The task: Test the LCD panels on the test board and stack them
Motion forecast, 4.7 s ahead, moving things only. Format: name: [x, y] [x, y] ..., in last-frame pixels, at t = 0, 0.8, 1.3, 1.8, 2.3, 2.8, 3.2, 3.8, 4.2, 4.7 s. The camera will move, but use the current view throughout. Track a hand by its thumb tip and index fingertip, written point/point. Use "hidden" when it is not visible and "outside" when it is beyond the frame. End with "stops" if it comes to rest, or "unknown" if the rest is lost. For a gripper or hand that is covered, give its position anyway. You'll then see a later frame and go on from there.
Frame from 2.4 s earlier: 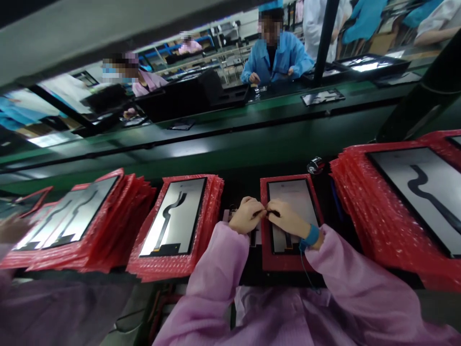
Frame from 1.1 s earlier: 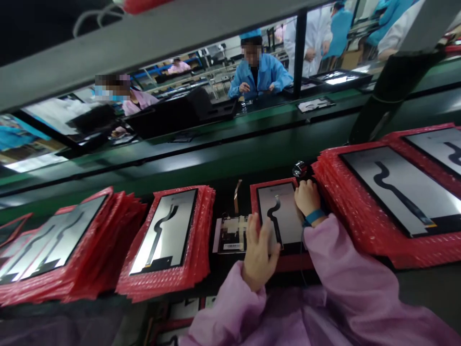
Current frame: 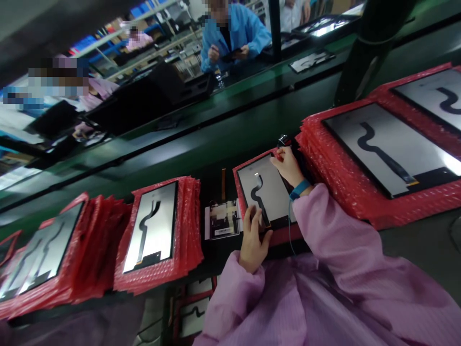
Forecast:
LCD panel with flex cable: [264, 192] [227, 201] [146, 227] stops
LCD panel with flex cable: [385, 149] [385, 149] [385, 149] [385, 149] [385, 149] [349, 192] [276, 200] [275, 198] [270, 189] [267, 189]
red bubble wrap sleeve: [264, 199] [225, 208] [149, 237] stops
red bubble wrap sleeve: [383, 158] [383, 158] [383, 158] [383, 158] [389, 159] [339, 198] [271, 207] [270, 206] [268, 197] [266, 196]
left hand: [268, 229]/[262, 210] [200, 226]/[202, 217] [125, 251]/[118, 253] [196, 249]/[199, 242] [316, 226]/[325, 221] [329, 218]/[314, 212] [266, 219]/[264, 210] [273, 243]/[257, 221] [271, 234]/[246, 212] [236, 195]/[231, 187]
right hand: [273, 159]/[275, 153] [265, 159]/[270, 145] [255, 175]/[258, 164] unknown

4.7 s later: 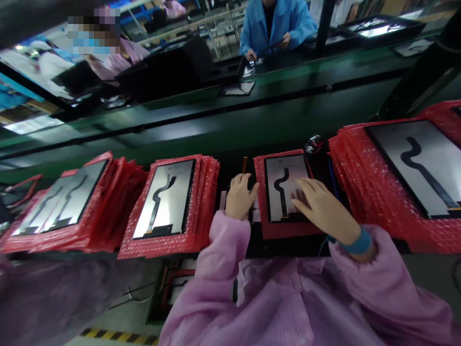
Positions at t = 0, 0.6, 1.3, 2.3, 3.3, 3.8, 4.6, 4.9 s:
orange test ribbon cable: [244, 165] [237, 161] [253, 173] [265, 186] [265, 188] [265, 188] [246, 178] [246, 178]
left hand: [257, 186]/[252, 177] [242, 164]/[235, 158] [253, 171]/[258, 176] [265, 189]/[262, 197] [267, 193]/[262, 198] [266, 197]/[262, 198] [250, 222]/[251, 211] [249, 221]/[252, 209]
right hand: [294, 198]/[293, 181] [278, 195]/[277, 171] [279, 169]/[274, 183] [268, 189]/[270, 195] [268, 195]/[266, 197] [268, 195]/[267, 197] [311, 216]/[311, 203] [311, 216]/[311, 202]

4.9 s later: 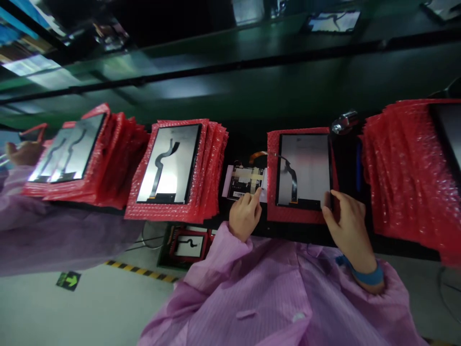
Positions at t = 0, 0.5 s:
left hand: [255, 201]/[260, 189] [286, 206]/[284, 192]
right hand: [325, 207]/[328, 191] [339, 202]/[340, 189]

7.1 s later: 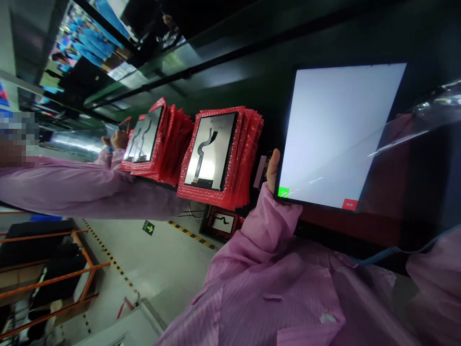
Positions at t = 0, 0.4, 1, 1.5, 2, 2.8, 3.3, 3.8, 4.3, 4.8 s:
LCD panel with flex cable: [337, 136] [341, 134] [337, 141] [325, 145] [347, 155] [356, 162] [357, 162] [351, 169] [347, 172] [348, 173]
left hand: [275, 149]/[295, 144] [276, 151]/[294, 146] [279, 153]/[305, 147] [287, 154]/[307, 153] [357, 159]/[356, 125] [287, 191]/[291, 181] [288, 195]/[294, 182] [304, 204]/[309, 189] [298, 203]/[309, 182] [300, 166]/[304, 166]

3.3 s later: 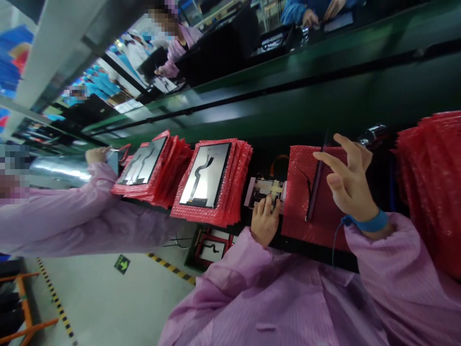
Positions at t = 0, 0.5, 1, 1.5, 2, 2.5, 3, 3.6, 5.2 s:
LCD panel with flex cable: [317, 180] [319, 186] [320, 190] [319, 190] [319, 190] [319, 190] [319, 190] [319, 190] hidden
orange test ribbon cable: [278, 160] [278, 160] [278, 160] [278, 160] [284, 180] [288, 180] [288, 180] [280, 162] [280, 162]
left hand: [274, 212]/[279, 200] [289, 219]/[292, 206] [283, 219]/[290, 199] [279, 184]/[283, 184] [281, 178]/[278, 187] [286, 184]/[283, 190] [286, 182]/[284, 189] [263, 173]/[260, 163] unknown

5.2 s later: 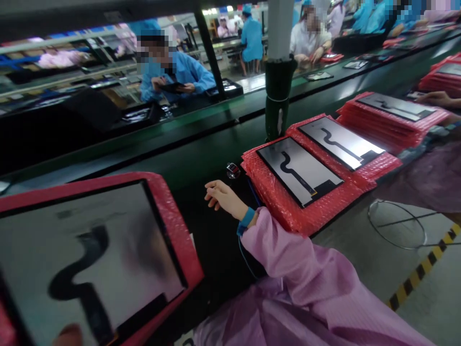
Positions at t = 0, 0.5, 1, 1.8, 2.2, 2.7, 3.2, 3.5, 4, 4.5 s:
LCD panel with flex cable: [298, 170] [298, 170] [298, 170] [298, 170] [296, 183] [244, 202] [226, 220] [220, 216] [225, 220] [225, 220]
red bubble wrap sleeve: [298, 178] [298, 178] [298, 178] [299, 179] [293, 192] [240, 215] [221, 234] [215, 233] [220, 232] [220, 232]
blue pen: [254, 192] [254, 192] [254, 192] [254, 192] [254, 192] [254, 192] [254, 192] [253, 191] [251, 189] [255, 232]
right hand: [207, 189]/[206, 188] [200, 205]/[203, 206] [201, 208]/[204, 208] [299, 220]/[300, 210] [286, 239]/[273, 237] [280, 255]/[281, 231] [248, 242]/[248, 232] [238, 249]/[238, 234] [259, 208]/[255, 202] [239, 244]/[241, 244]

